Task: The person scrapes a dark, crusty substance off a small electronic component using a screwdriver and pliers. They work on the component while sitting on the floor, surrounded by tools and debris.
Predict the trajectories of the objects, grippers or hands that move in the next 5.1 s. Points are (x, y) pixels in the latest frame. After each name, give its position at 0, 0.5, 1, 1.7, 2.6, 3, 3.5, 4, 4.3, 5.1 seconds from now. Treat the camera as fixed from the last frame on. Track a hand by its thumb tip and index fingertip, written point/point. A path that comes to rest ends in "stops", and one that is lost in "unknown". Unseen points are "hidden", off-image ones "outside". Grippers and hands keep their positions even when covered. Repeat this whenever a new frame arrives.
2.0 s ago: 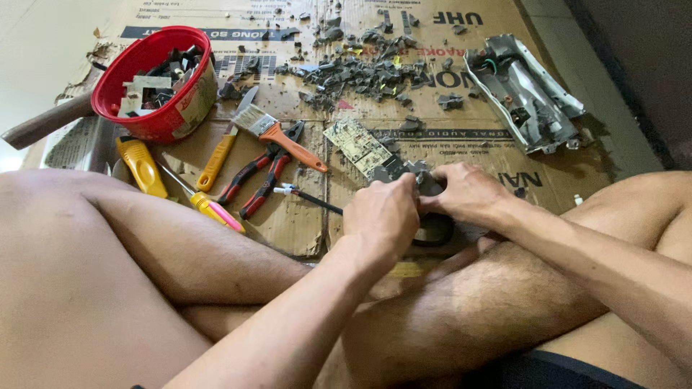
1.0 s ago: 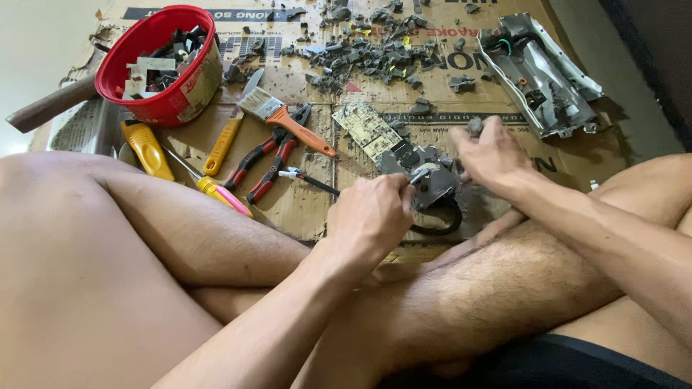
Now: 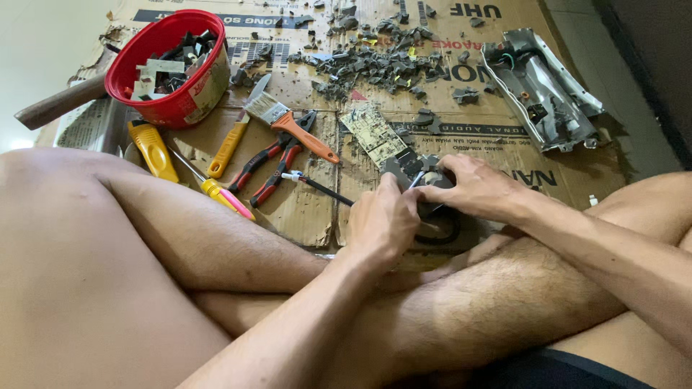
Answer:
circuit board with dark crusty coating and cable: (407, 163) (403, 164) (403, 167) (406, 164) (407, 160) (390, 191) (387, 184) (392, 183) (388, 182) (417, 184)
wooden-handled screwdriver: (413, 185) (413, 185) (418, 180) (409, 185) (399, 193) (395, 196) (401, 191) (406, 187) (374, 166) hidden
left hand: (420, 190)/(405, 200) (419, 189)/(410, 207) (417, 187)/(412, 200) (405, 194)/(407, 204) (422, 190)/(426, 192) (390, 208)/(395, 206) (411, 204)/(403, 204) (402, 193)/(407, 190) (364, 169)/(372, 164) (394, 173)/(384, 189)
right hand: (413, 192)/(436, 176) (417, 163)/(433, 171) (432, 158)/(438, 171) (442, 154)/(454, 153) (413, 218)/(437, 181) (421, 217)/(420, 173) (416, 218)/(424, 175) (417, 215)/(423, 172) (403, 180)/(425, 177) (398, 214)/(415, 175)

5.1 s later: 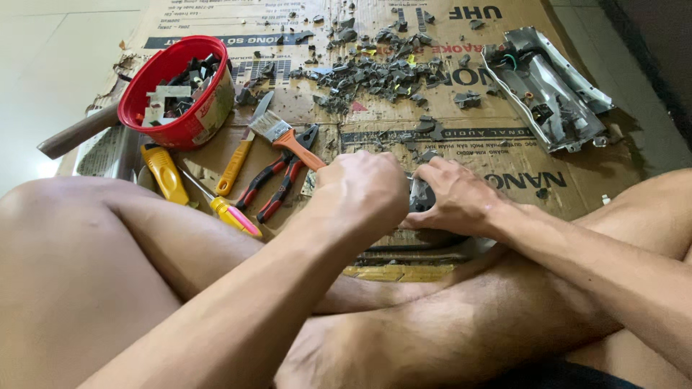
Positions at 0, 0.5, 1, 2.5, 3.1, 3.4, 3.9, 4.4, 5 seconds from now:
circuit board with dark crusty coating and cable: (417, 192) (384, 189) (386, 191) (386, 189) (388, 187) (387, 187) (393, 185) (398, 180) (391, 188)
wooden-handled screwdriver: hidden hidden (378, 196) hidden (394, 213) (395, 211) (397, 208) (420, 184) (384, 192)
left hand: (392, 184)/(384, 200) (375, 237)/(376, 228) (375, 207)/(384, 201) (378, 231)/(386, 236) (386, 211)/(388, 215) (374, 228)/(383, 224) (387, 206)/(393, 228) (422, 192)/(436, 211) (380, 204)/(385, 217)
right hand: (402, 223)/(418, 182) (402, 218)/(418, 180) (400, 207)/(390, 177) (404, 219)/(419, 177) (404, 214)/(419, 174) (410, 218)/(423, 177) (415, 212)/(428, 171) (425, 203)/(431, 173) (396, 198)/(405, 165)

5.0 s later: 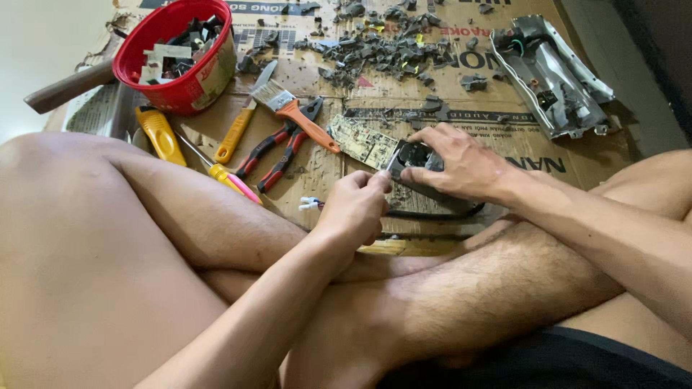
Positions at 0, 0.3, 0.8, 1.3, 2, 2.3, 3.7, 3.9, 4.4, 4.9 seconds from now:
circuit board with dark crusty coating and cable: (400, 158) (402, 162) (402, 163) (406, 163) (404, 158) (412, 159) (397, 154) (396, 154) (422, 166) (403, 160)
left hand: (385, 176)/(389, 191) (388, 180)/(387, 192) (392, 184)/(390, 195) (396, 190)/(397, 198) (383, 178)/(389, 189) (399, 149)/(390, 162) (373, 184)/(377, 178) (371, 187)/(379, 178) (400, 152)/(392, 170) (381, 179)/(386, 179)
right hand: (402, 171)/(411, 140) (407, 173)/(407, 146) (427, 160)/(425, 157) (450, 126)/(445, 120) (405, 198)/(424, 156) (400, 201)/(424, 158) (401, 170)/(384, 148) (411, 157)/(395, 126) (410, 213)/(435, 172) (413, 209)/(433, 169)

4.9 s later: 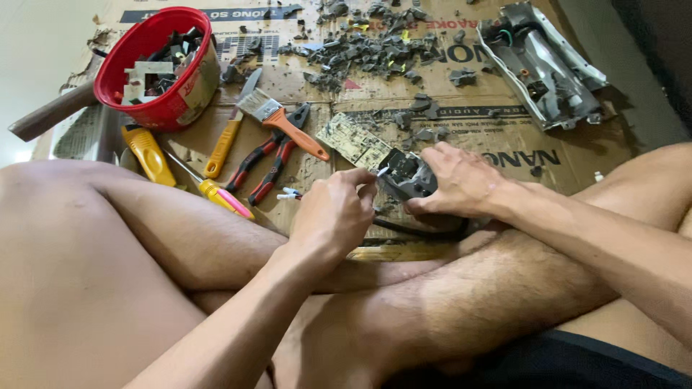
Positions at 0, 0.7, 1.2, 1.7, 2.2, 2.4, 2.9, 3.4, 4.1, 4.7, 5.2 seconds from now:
circuit board with dark crusty coating and cable: (394, 164) (392, 161) (392, 160) (406, 165) (389, 160) (388, 159) (392, 156) (394, 154) (391, 151) (393, 155) (364, 127)
left hand: (372, 187)/(378, 185) (362, 174)/(363, 189) (364, 174)/(359, 186) (388, 174)/(376, 194) (377, 192)/(382, 191) (372, 200)/(379, 197) (370, 192)/(377, 188) (363, 199)/(377, 180) (369, 168)/(374, 173) (377, 186)/(383, 184) (410, 187)/(407, 165)
right hand: (408, 211)/(427, 168) (397, 199)/(421, 159) (396, 200)/(420, 160) (405, 201)/(423, 167) (398, 197)/(429, 162) (399, 199)/(427, 160) (402, 197)/(429, 156) (407, 188)/(424, 152) (408, 195)/(428, 155) (435, 136)/(442, 128) (406, 170)/(426, 159)

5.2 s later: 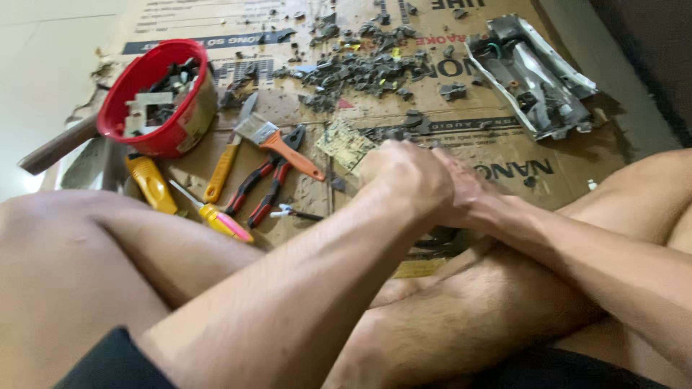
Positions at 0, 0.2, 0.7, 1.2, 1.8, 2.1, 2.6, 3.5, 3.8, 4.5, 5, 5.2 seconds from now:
circuit board with dark crusty coating and cable: (357, 151) (377, 165) (389, 174) (391, 173) (389, 174) (384, 173) (381, 173) (384, 173) (396, 174) (391, 167) stops
left hand: (403, 209)/(400, 186) (411, 200)/(402, 211) (389, 214)/(395, 207) (393, 210)/(396, 202) (374, 205)/(375, 200) (373, 209)/(378, 200) (370, 211)/(373, 204) (374, 205)/(381, 202) (381, 183)/(373, 190) (379, 195)/(377, 204) (397, 215)/(397, 227) (386, 210)/(390, 214)
right hand: (400, 191)/(420, 178) (439, 189)/(442, 178) (402, 211)/(432, 181) (407, 206)/(431, 181) (397, 210)/(423, 172) (386, 197)/(392, 156) (393, 184)/(397, 180) (395, 214)/(419, 177) (395, 219)/(417, 175) (395, 220)/(417, 171) (416, 207)/(418, 175) (396, 217)/(421, 175)

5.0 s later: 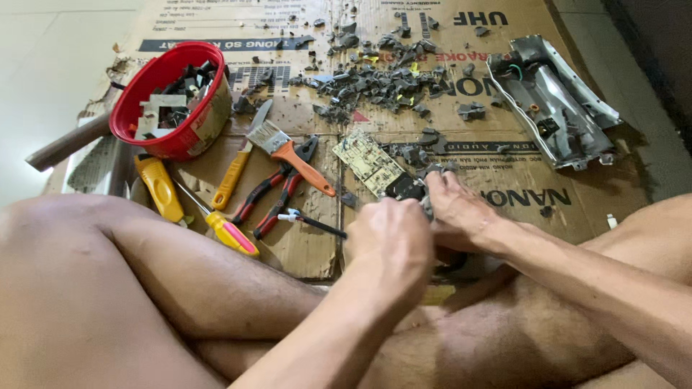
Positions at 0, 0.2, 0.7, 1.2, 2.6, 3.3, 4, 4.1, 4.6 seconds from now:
circuit board with dark crusty coating and cable: (398, 184) (403, 187) (399, 189) (405, 186) (416, 170) (399, 187) (407, 183) (407, 181) (421, 182)
wooden-handled screwdriver: hidden (401, 213) (404, 218) (406, 222) hidden (323, 236) (319, 214) (304, 217) (341, 221)
left hand: (409, 238)/(407, 248) (397, 232)/(400, 235) (397, 239)/(406, 234) (399, 232)/(409, 219) (394, 201)/(389, 218) (399, 212)/(408, 224) (387, 211)/(391, 224) (363, 182)/(357, 173) (325, 227)/(322, 212)
right hand: (426, 226)/(430, 193) (405, 236)/(433, 194) (412, 239)/(434, 193) (415, 224)/(441, 200) (413, 204)/(435, 185) (415, 182)/(425, 216) (421, 173)/(416, 203) (411, 174)/(412, 202) (421, 190)/(444, 176)

